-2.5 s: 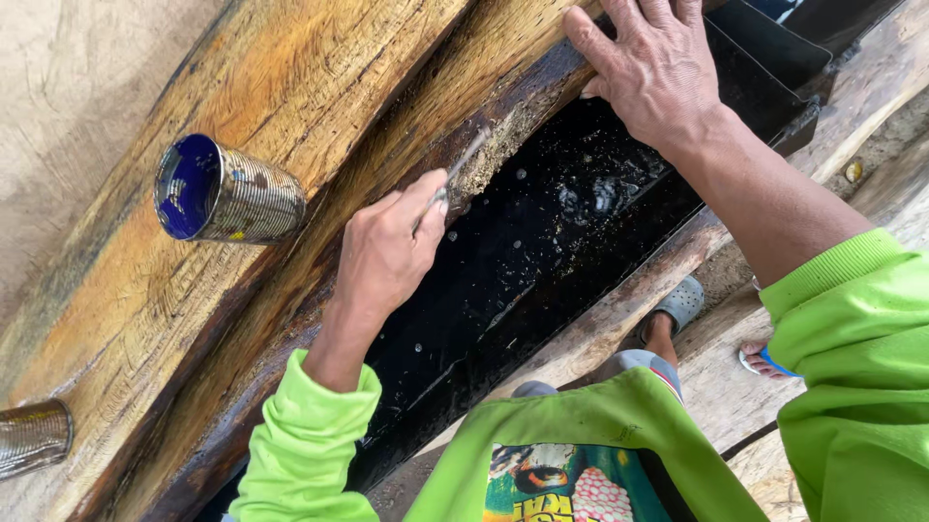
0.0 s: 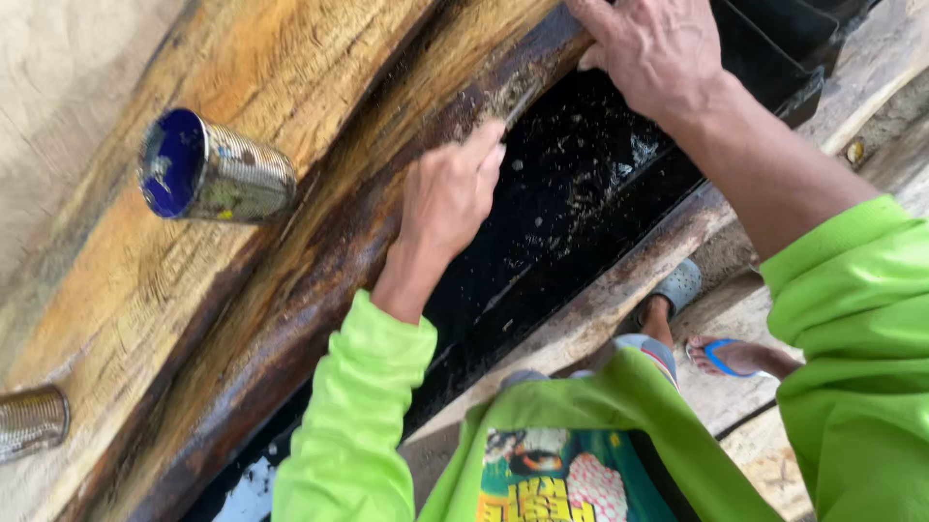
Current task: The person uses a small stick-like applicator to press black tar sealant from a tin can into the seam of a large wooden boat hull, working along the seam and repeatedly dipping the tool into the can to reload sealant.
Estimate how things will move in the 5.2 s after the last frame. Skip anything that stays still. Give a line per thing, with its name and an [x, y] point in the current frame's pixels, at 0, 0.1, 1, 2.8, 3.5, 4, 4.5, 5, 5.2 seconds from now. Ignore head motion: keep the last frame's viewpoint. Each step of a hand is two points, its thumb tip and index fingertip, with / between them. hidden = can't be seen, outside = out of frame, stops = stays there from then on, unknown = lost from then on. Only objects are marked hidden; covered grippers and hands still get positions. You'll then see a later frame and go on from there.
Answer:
small screwdriver-like tool: [507, 122] [471, 154] [479, 158] [505, 132] [502, 134] [466, 162] [462, 131] [460, 98] [442, 144]
left hand: [494, 157]/[493, 129] [471, 170]/[469, 138] [470, 182]/[469, 156] [504, 155]/[506, 119] [499, 173]/[496, 134] [468, 195]/[461, 152] [461, 170]/[449, 130] [460, 128]/[450, 103] [444, 166]/[432, 134]

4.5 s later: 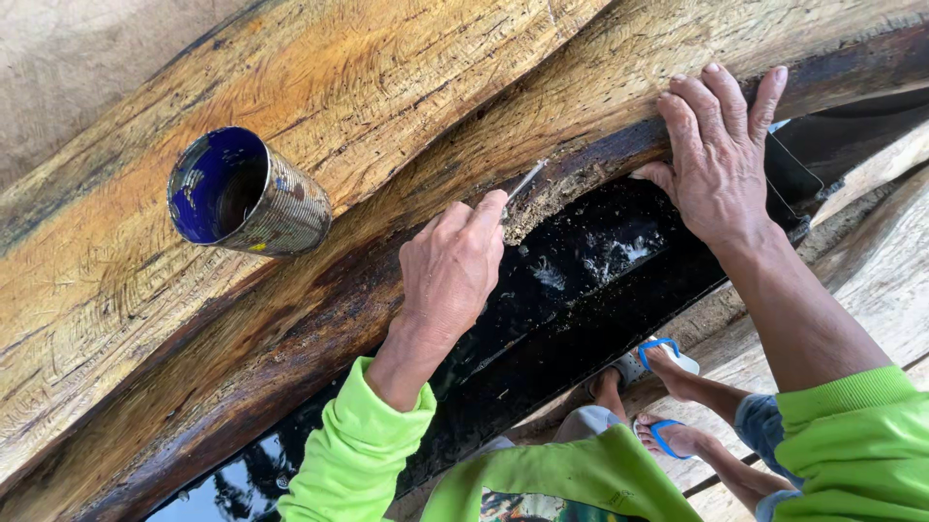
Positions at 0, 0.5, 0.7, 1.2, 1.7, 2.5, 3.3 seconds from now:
small screwdriver-like tool: [511, 196] [511, 163] [492, 204] [540, 211] [532, 208] [545, 185] [543, 182]
left hand: [502, 232]/[499, 192] [505, 191]/[499, 164] [490, 226]/[483, 193] [534, 227]/[529, 202] [533, 218]/[527, 189] [550, 202]/[537, 186] [536, 192]/[526, 179]
right hand: [633, 175]/[671, 111] [631, 179]/[667, 113] [631, 182]/[666, 118] [627, 180]/[656, 111] [619, 169]/[650, 94] [658, 151]/[683, 73] [665, 153]/[683, 77]

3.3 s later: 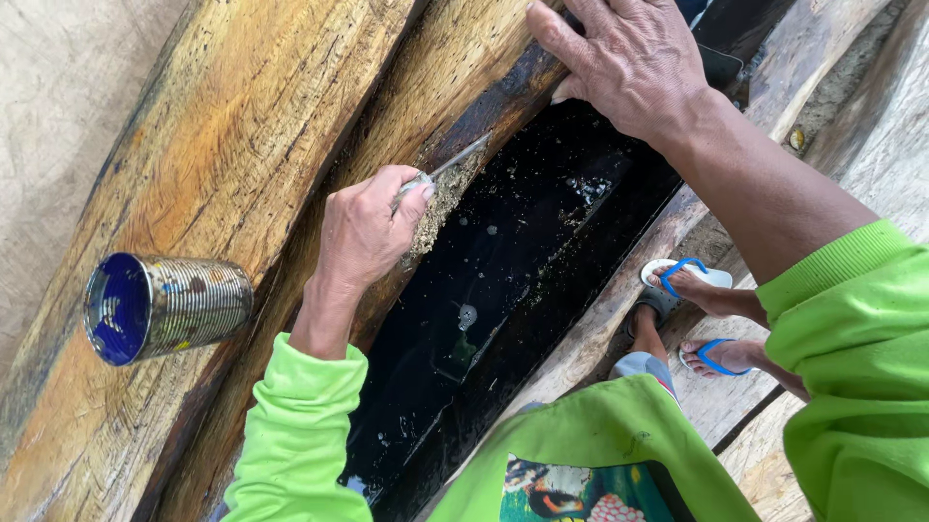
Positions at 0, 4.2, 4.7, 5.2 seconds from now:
small screwdriver-like tool: [433, 174] [413, 168] [409, 174] [430, 366]
left hand: [428, 187]/[417, 177] [419, 182]/[386, 188] [405, 188]/[349, 201] [429, 372]/[415, 376]

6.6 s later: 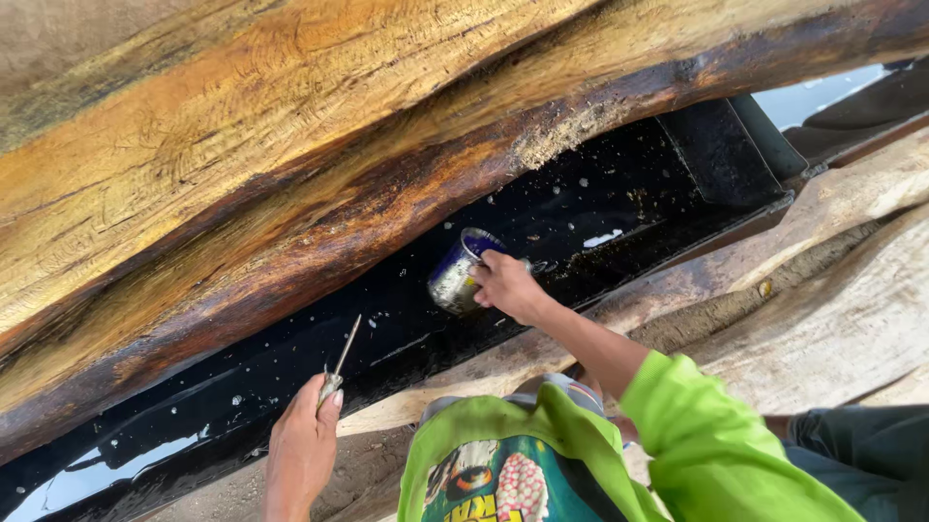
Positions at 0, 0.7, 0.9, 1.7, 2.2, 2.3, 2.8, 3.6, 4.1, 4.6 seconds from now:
tin can with blue interior: [464, 271] [460, 260] [496, 245] [521, 160] [542, 121] [550, 113] [504, 212] [434, 274] [531, 248] [563, 202]
small screwdriver-like tool: [337, 373] [323, 384] [329, 375] [334, 373] [337, 371] [337, 372] [342, 375] [320, 398] [361, 355] [439, 245]
left hand: [334, 396]/[324, 384] [321, 407]/[307, 390] [327, 398]/[311, 381] [331, 395]/[317, 376] [333, 390]/[318, 374] [334, 392]/[319, 376] [341, 396]/[325, 378] [317, 420]/[304, 401] [360, 374]/[353, 359] [440, 264]/[428, 247]
right hand: [465, 259]/[471, 267] [455, 246]/[459, 230] [491, 260]/[499, 255] [554, 111]/[544, 144] [608, 62]/[593, 95] [622, 56]/[609, 88] [543, 168]/[538, 202] [432, 241]/[434, 248] [523, 252]/[542, 259] [555, 220]/[582, 213]

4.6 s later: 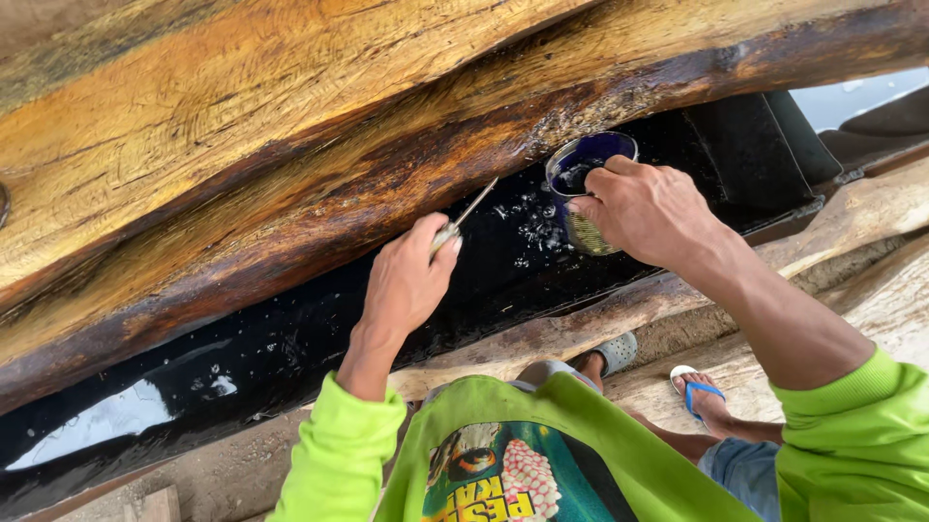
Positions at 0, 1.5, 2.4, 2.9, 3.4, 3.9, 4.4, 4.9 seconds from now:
tin can with blue interior: [586, 188] [581, 150] [577, 136] [575, 126] [576, 118] [589, 110] [575, 106] [578, 122]
small screwdriver-like tool: [456, 225] [456, 210] [479, 187] [486, 180] [474, 176] [465, 196] [495, 176] [432, 223]
left hand: [455, 244]/[445, 226] [456, 225]/[461, 202] [466, 216]/[470, 195] [466, 207]/[476, 185] [458, 202]/[468, 176] [467, 205]/[477, 183] [473, 206]/[483, 180] [427, 241]/[431, 216]
right hand: [576, 207]/[606, 202] [558, 210]/[590, 195] [553, 204]/[582, 178] [554, 200]/[588, 175] [559, 187]/[597, 163] [565, 188]/[604, 160] [555, 177]/[578, 149] [562, 191]/[588, 166]

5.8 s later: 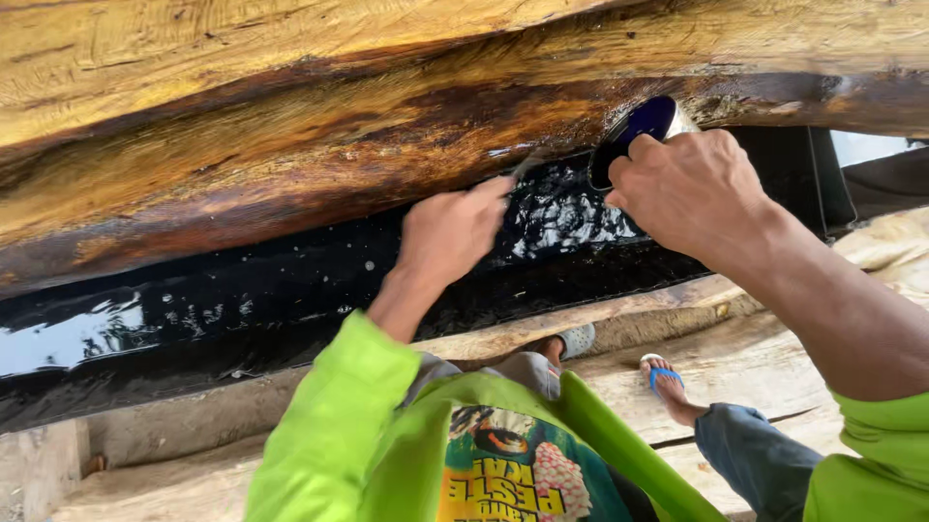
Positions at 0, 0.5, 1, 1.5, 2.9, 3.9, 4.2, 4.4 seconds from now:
tin can with blue interior: [646, 132] [641, 108] [630, 113] [634, 127] [710, 121] [640, 228] [626, 228] [604, 211]
small screwdriver-like tool: [515, 175] [567, 183] [474, 184] [460, 202] [520, 165] [536, 145] [542, 143] [562, 142]
left hand: [509, 202]/[517, 183] [536, 212]/[544, 193] [454, 222]/[463, 197] [469, 220]/[476, 193] [504, 198]/[513, 175] [523, 175]/[533, 148] [538, 173]/[551, 147] [540, 174]/[550, 149]
right hand: [608, 204]/[639, 181] [600, 191]/[621, 172] [598, 194]/[626, 171] [599, 202]/[627, 180] [649, 180]/[673, 183] [622, 249]/[639, 256] [600, 252]/[616, 257] [583, 243]/[595, 238]

